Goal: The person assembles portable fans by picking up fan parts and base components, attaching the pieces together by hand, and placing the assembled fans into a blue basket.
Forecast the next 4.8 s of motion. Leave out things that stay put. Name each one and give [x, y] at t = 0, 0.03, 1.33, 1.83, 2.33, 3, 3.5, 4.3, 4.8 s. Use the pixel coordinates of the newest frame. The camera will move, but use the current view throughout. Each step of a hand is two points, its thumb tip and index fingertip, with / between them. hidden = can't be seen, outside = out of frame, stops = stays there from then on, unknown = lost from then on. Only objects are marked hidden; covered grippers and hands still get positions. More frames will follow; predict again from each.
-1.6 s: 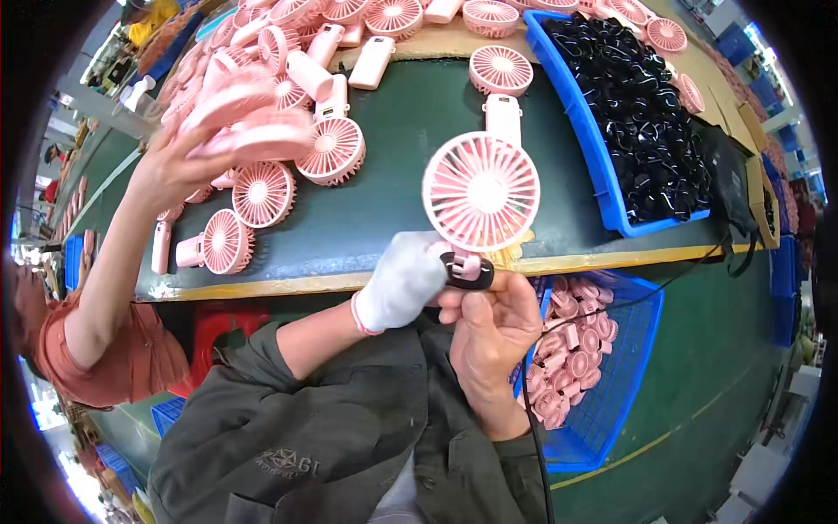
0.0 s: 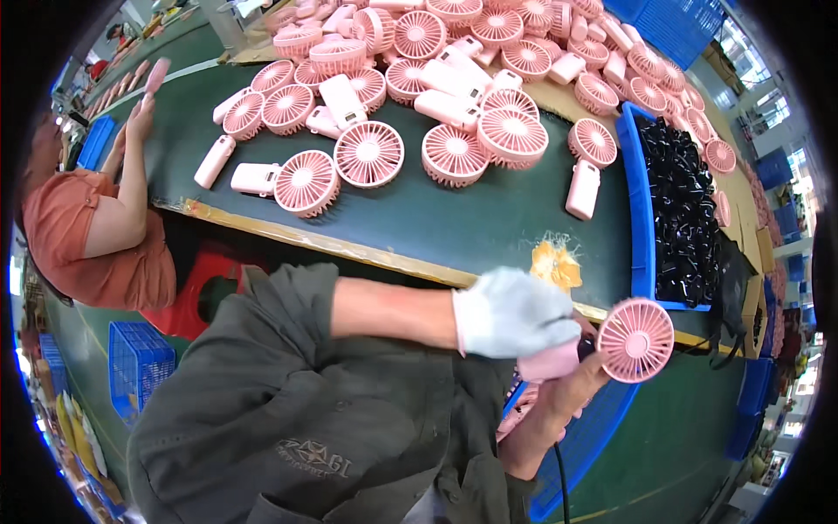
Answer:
pink handheld fan: [491, 128] [491, 128] [569, 275] [565, 255] [532, 214] [567, 260] [559, 280] [577, 279] [620, 350]
black plastic base clip: hidden hidden hidden [643, 279] [514, 289] [525, 290] [548, 300] [549, 285] hidden
left hand: [560, 331]/[564, 309] [565, 315]/[559, 291] [535, 277]/[542, 251] [538, 258]/[512, 247] [515, 253]/[520, 253] [549, 312]/[544, 284] [553, 267]/[544, 305] [539, 275]/[538, 282] [533, 268]/[539, 216]
right hand: [604, 352]/[586, 314] [610, 359]/[594, 325] [671, 206]/[674, 196] [634, 272]/[643, 257] [512, 302]/[525, 273] [576, 299]/[548, 300] [585, 294]/[532, 265] [548, 291]/[562, 244] [618, 335]/[608, 313]

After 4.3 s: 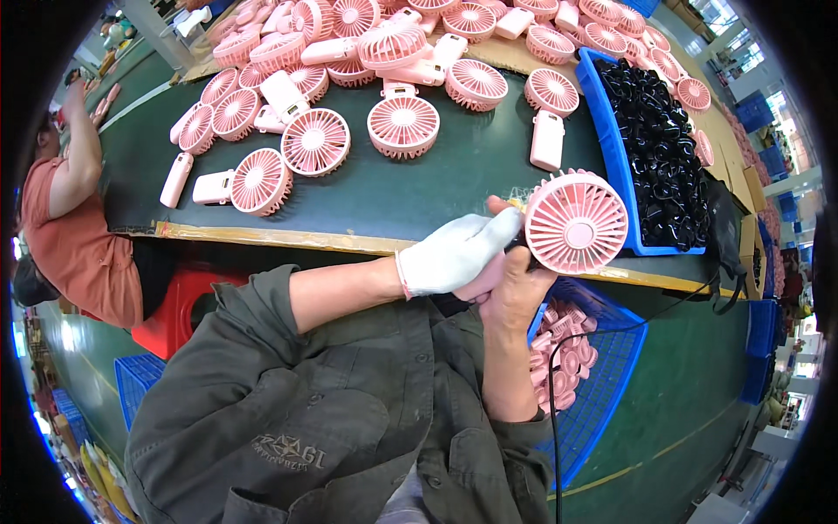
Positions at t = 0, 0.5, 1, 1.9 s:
pink handheld fan: [550, 236] [610, 308] [601, 353] hidden
pink handheld fan: [402, 123] [402, 123] [485, 139] [502, 194]
left hand: [509, 237]/[511, 245] [502, 230]/[499, 175] [466, 193]/[472, 145] [471, 210]/[460, 174]
right hand: [518, 252]/[531, 201] [605, 291]/[591, 269] [617, 355]/[603, 343] [672, 179]/[683, 175]

